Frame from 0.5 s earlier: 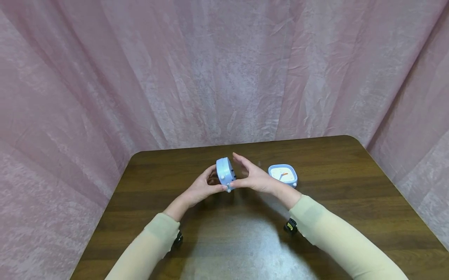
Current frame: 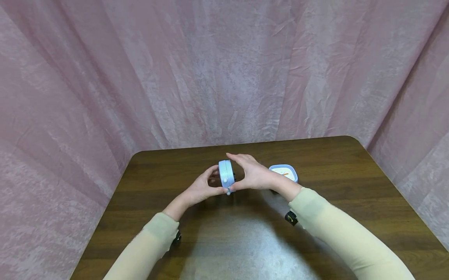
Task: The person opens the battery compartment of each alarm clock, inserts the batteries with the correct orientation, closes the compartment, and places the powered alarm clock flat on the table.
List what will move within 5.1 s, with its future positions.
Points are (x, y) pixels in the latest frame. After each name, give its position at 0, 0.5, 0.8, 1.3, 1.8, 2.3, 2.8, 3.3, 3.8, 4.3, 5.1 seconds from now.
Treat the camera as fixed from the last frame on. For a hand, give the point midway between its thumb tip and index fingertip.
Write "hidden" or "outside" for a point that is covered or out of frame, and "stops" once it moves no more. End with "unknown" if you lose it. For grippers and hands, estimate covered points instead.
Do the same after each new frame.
right hand: (226, 170) (225, 172) (226, 173) (227, 177) (228, 173) (229, 169) (229, 170) (229, 172) (231, 175) (233, 176) (235, 178)

